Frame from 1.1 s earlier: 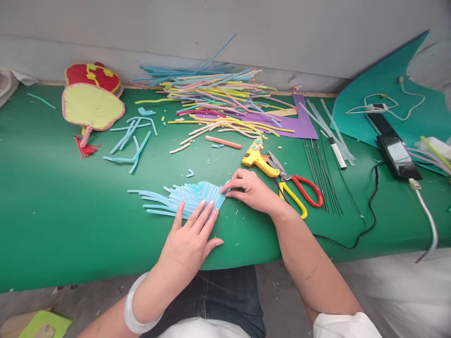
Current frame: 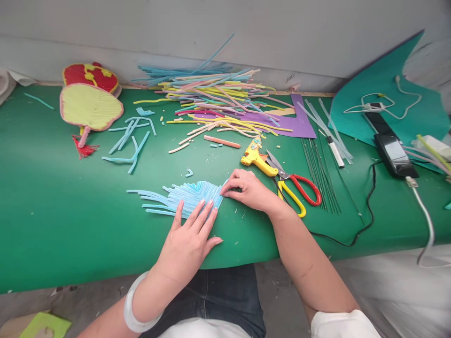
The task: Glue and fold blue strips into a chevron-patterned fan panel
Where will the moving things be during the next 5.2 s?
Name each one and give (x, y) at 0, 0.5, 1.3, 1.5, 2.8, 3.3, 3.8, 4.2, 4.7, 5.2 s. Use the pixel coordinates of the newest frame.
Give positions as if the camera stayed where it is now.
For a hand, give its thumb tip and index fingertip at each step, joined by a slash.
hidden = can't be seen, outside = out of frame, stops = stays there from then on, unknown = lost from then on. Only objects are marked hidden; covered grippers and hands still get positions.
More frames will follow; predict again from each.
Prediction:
left hand: (221, 235)/(218, 211) (217, 233)/(214, 202) (212, 221)/(216, 204) (211, 221)/(217, 205) (208, 222)/(215, 220) (207, 223)/(215, 221) (208, 224)/(216, 221) (211, 224)/(217, 222) (203, 223)/(210, 205) (178, 211)/(175, 219)
right hand: (224, 194)/(220, 195) (224, 194)/(220, 195) (227, 187)/(222, 189) (226, 188)/(222, 190) (225, 190)/(223, 191) (225, 190)/(223, 191) (225, 190)/(222, 191) (247, 166)/(251, 153) (253, 167)/(258, 156) (256, 166)/(261, 156)

